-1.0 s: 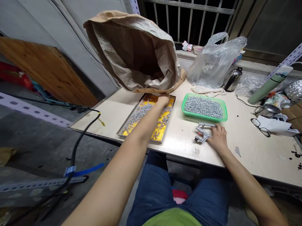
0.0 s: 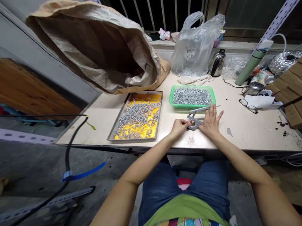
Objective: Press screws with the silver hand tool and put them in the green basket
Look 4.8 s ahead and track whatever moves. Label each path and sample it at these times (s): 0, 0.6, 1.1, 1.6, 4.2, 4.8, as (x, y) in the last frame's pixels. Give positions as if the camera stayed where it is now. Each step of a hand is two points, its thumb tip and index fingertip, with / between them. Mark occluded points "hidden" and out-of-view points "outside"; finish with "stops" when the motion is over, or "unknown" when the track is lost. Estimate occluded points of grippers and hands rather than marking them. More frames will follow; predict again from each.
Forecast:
silver hand press tool: (196, 121) (197, 121) (196, 121) (195, 121) (203, 124) (202, 124)
left hand: (191, 123)/(190, 124) (190, 124)/(190, 126) (191, 126)/(190, 127) (191, 126)/(190, 128) (161, 93)/(159, 90) (198, 126)/(196, 127)
right hand: (197, 119)/(205, 108) (197, 119)/(205, 108) (197, 119)/(204, 108) (196, 118)/(202, 113) (203, 123)/(211, 118) (202, 123)/(212, 113)

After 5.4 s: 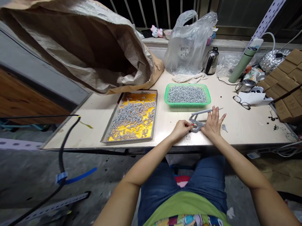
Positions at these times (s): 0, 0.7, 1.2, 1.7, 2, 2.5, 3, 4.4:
silver hand press tool: (198, 123) (196, 119) (194, 116) (193, 120) stops
small silver screw: (193, 126) (189, 120) (189, 119) hidden hidden hidden hidden hidden
small silver screw: hidden hidden hidden hidden hidden (130, 96) (186, 121) (188, 124)
left hand: (194, 127)/(191, 128) (190, 115)/(189, 125) (190, 118)/(187, 121) (171, 91)/(168, 89) (124, 97)/(126, 98) (131, 97)/(132, 96) (189, 122)/(184, 115) (189, 124)/(184, 112)
right hand: (199, 121)/(207, 111) (200, 118)/(203, 118) (195, 115)/(201, 109) (192, 118)/(199, 112) (191, 118)/(198, 113) (191, 119)/(198, 112) (193, 116)/(199, 106) (193, 117)/(198, 112)

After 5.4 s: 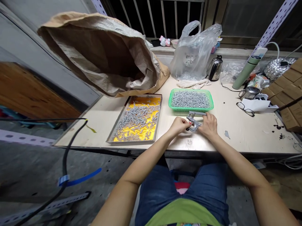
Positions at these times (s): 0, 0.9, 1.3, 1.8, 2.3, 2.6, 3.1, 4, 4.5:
left hand: (193, 125)/(189, 128) (133, 98)/(131, 95) (134, 101)/(133, 101) (141, 103)/(143, 102) (143, 117)/(144, 118) (133, 121)/(136, 122) (133, 135)/(136, 136) (190, 124)/(188, 125) (191, 126)/(189, 127)
right hand: (195, 121)/(201, 117) (193, 124)/(202, 119) (194, 123)/(203, 118) (194, 124)/(202, 119) (193, 124)/(202, 119) (193, 124)/(202, 119) (195, 123)/(202, 119) (196, 122)/(204, 111) (196, 122)/(204, 111)

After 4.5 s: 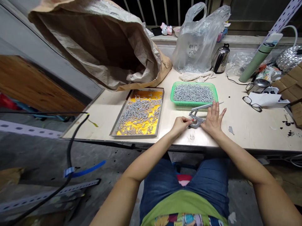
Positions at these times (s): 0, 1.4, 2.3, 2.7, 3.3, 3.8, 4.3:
silver hand press tool: (198, 119) (203, 123) (207, 124) (204, 126) (194, 125) stops
small silver screw: (193, 121) (197, 127) hidden hidden hidden hidden hidden
small silver screw: hidden hidden hidden (147, 121) (189, 128) stops
left hand: (194, 121)/(191, 122) (201, 127)/(198, 129) (139, 125)/(137, 128) (150, 122)/(149, 124) (187, 128)/(187, 130) (187, 131)/(188, 131) (189, 132)/(188, 133)
right hand: (199, 117)/(208, 105) (205, 120)/(211, 114) (204, 124)/(213, 119) (204, 124)/(212, 117) (196, 124)/(203, 112) stops

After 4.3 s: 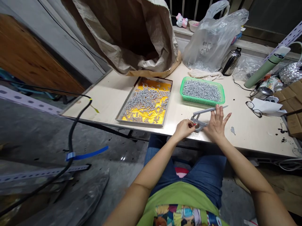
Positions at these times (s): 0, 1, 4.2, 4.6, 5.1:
silver hand press tool: (200, 122) (204, 119) (203, 129) stops
black cable with blue tie: (71, 155) (71, 155) outside hidden hidden
left hand: (194, 127)/(193, 128) (196, 123)/(194, 122) outside unknown
right hand: (202, 121)/(209, 109) (204, 119)/(210, 114) (177, 126)/(174, 107) unknown

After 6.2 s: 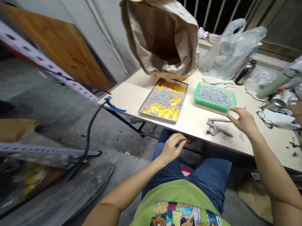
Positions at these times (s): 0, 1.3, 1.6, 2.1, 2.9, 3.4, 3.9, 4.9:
silver hand press tool: (217, 128) (220, 123) (224, 127) (227, 129) (221, 129) (220, 129) (211, 125) (209, 125)
left hand: (184, 141)/(185, 140) (214, 125)/(212, 124) (217, 126)/(213, 126) (220, 126)/(216, 127) (150, 106)/(153, 107) (155, 113)/(159, 112) (202, 123)/(199, 123) (201, 129)/(201, 117)
right hand: (225, 115)/(225, 110) (220, 128)/(226, 121) (223, 129)/(232, 121) (223, 132)/(234, 122) (221, 133)/(229, 124) (221, 132)/(228, 124) (212, 127)/(222, 117) (209, 127)/(219, 116)

